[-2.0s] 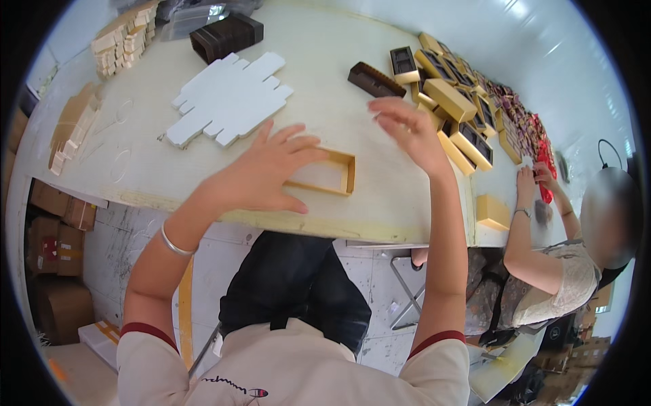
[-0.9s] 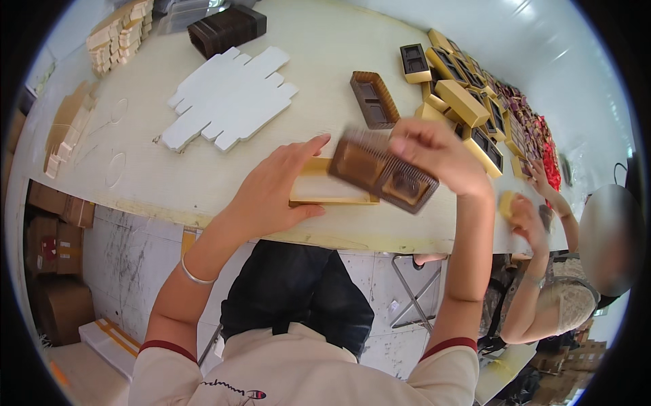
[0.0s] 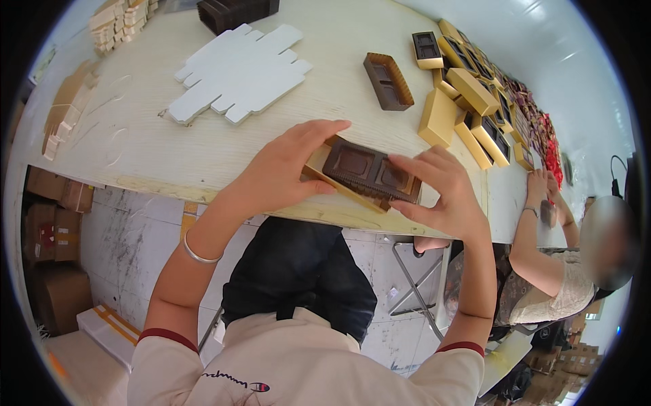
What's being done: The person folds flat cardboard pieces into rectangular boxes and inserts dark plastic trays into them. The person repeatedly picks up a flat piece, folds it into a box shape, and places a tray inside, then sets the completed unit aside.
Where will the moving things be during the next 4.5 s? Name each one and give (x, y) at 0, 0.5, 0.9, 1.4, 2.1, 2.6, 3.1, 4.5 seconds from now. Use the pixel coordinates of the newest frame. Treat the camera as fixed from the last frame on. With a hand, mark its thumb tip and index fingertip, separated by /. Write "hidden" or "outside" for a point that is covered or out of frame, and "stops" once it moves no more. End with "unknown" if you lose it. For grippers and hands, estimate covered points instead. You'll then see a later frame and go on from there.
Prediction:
gold cardboard box: (351, 185) (345, 193) (338, 191) (347, 191) (361, 194) (505, 79) hidden hidden
dark brown plastic tray: (370, 171) (354, 176) (349, 176) (352, 173) (364, 180) hidden hidden hidden
white and gold foldable cardboard box: (239, 73) (239, 73) (239, 73) (239, 73) (239, 73) (243, 64) (350, 187) (347, 159)
left hand: (326, 188)/(346, 127) (320, 191)/(348, 141) (325, 202)/(348, 141) (324, 197)/(348, 138) (335, 213)/(364, 168) (254, 101)/(247, 95) (306, 236)/(314, 232) (336, 209)/(333, 191)
right hand: (405, 203)/(395, 158) (399, 204)/(388, 180) (375, 211)/(375, 182) (360, 213)/(365, 182) (381, 212)/(384, 168) (441, 142)/(458, 106) (362, 253)/(361, 245) (354, 204)/(348, 184)

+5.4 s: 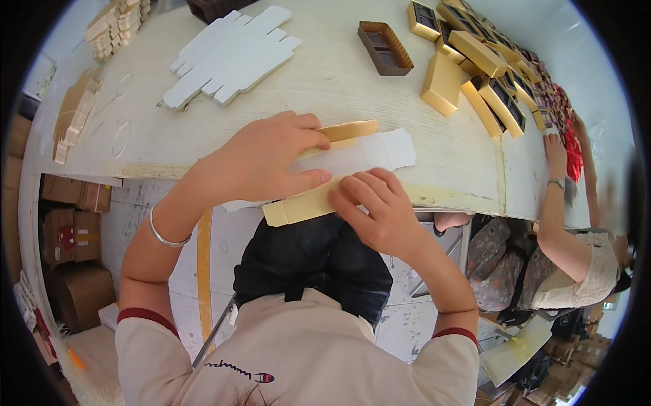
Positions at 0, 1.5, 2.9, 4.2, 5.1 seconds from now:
white and gold foldable cardboard box: (331, 167) (342, 142) (334, 125) (321, 135) (333, 135)
left hand: (314, 174)/(317, 149) (337, 192)/(332, 182) (331, 187)/(320, 176) (328, 190)/(333, 166) (326, 178)/(323, 158)
right hand: (346, 208)/(338, 195) (347, 198)/(353, 176) (340, 191)/(334, 171) (345, 186)/(346, 176) (337, 188)/(338, 170)

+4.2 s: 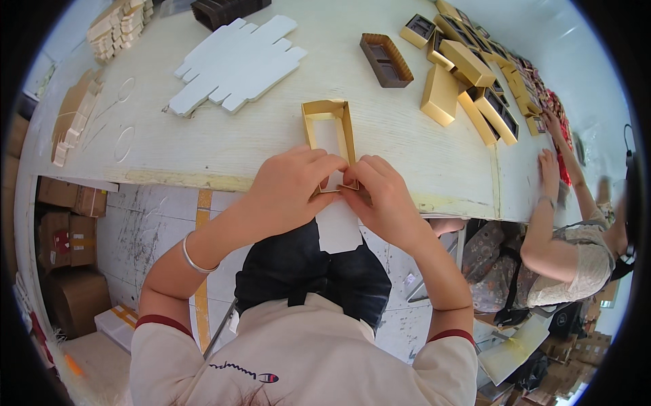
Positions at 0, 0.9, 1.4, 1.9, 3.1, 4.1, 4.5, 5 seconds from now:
dark brown plastic tray: (386, 60) (386, 60) (386, 60) (386, 60) (386, 60) (346, 143) (336, 152) (320, 154)
white and gold foldable cardboard box: (331, 145) (343, 145) (344, 154) (338, 150) (328, 157) (339, 168) (326, 172) (310, 171)
left hand: (333, 197)/(339, 174) (333, 185)/(330, 167) (322, 200)/(313, 189) (320, 189)/(325, 151) (301, 184)/(307, 132) (311, 176)/(324, 115) (315, 176)/(326, 114) (316, 189)/(314, 120)
right hand: (349, 193)/(351, 183) (342, 195)/(344, 178) (363, 177)/(359, 153) (373, 147)/(365, 121) (365, 184)/(360, 128) (393, 127)/(382, 141) (369, 188)/(369, 145) (337, 194)/(348, 149)

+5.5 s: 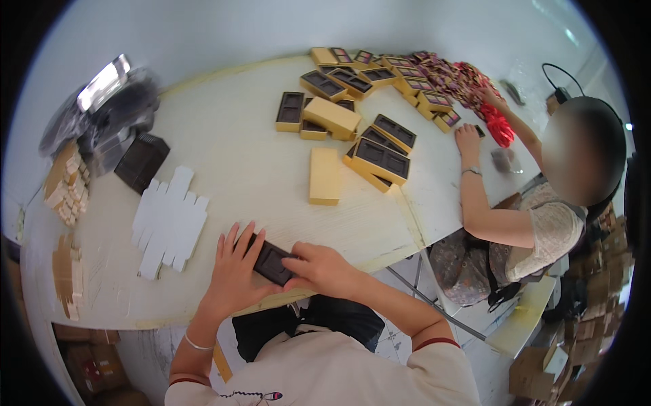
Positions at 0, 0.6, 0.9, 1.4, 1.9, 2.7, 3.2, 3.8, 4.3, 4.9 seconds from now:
stack of dark plastic trays: (142, 162) (142, 162) (142, 162) (142, 162) (142, 162) (198, 131) (234, 149) (226, 155) stops
left hand: (277, 287)/(263, 233) (269, 297)/(266, 243) (268, 294)/(271, 244) (276, 271)/(271, 237) (129, 186)/(125, 184) (212, 139)/(200, 136) (265, 168)/(257, 153) (261, 330)/(283, 317) (269, 315)/(286, 305) (180, 292)/(168, 282)
right hand: (288, 288)/(283, 266) (290, 280)/(275, 265) (290, 286)/(278, 272) (274, 299)/(275, 257) (319, 122)/(320, 90) (242, 118)/(244, 117) (278, 156)/(278, 150) (267, 176)/(272, 149) (237, 239)/(218, 220) (207, 256)/(192, 242)

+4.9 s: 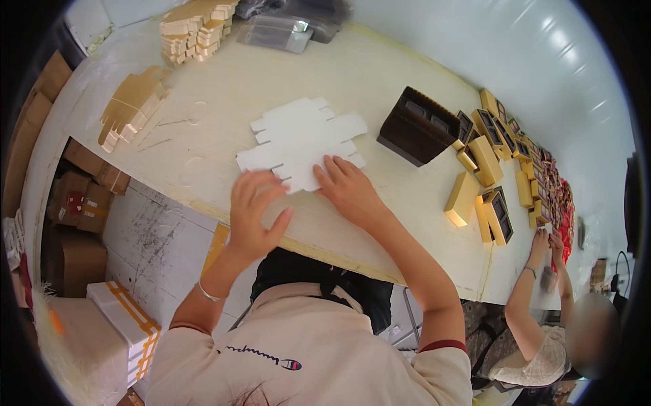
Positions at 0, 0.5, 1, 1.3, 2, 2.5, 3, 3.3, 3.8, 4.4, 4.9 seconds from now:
white and gold foldable cardboard box: (302, 142) (298, 125) (384, 224) (382, 215) (377, 233) (378, 241) (373, 257) (383, 237) (391, 227) (387, 215) (389, 213)
left hand: (288, 205)/(286, 188) (273, 175)/(268, 150) (338, 261)/(346, 259) (359, 239)/(357, 229) (346, 276)/(358, 260) (355, 255)/(361, 250) (365, 222)/(360, 216) (377, 199)/(372, 193) (372, 237)/(386, 224) (366, 229)/(373, 222) (366, 210)/(388, 205)
right hand: (323, 189)/(319, 167) (312, 179)/(304, 165) (372, 284)/(379, 274) (387, 252)/(401, 237) (377, 287)/(380, 267) (381, 272)/(382, 257) (393, 283)/(403, 262) (381, 284)/(384, 273) (401, 249)/(403, 239) (400, 245)/(397, 232) (388, 250)/(388, 243)

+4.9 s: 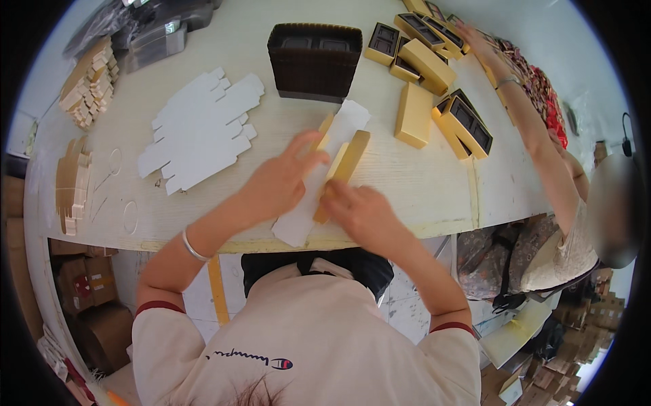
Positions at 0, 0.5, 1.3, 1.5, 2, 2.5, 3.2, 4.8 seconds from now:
left hand: (298, 178)/(319, 163) (307, 223)/(313, 205) (319, 224)/(315, 214) (318, 213)/(318, 195) (305, 227)/(305, 222) (307, 220)/(314, 192) (318, 223)/(324, 202) (311, 206)/(310, 202)
right hand: (341, 211)/(337, 204) (329, 211)/(333, 205) (332, 224)/(334, 212) (328, 219)/(333, 207) (330, 235)/(325, 223) (344, 211)/(340, 190) (330, 216)/(334, 209) (327, 208)/(326, 200)

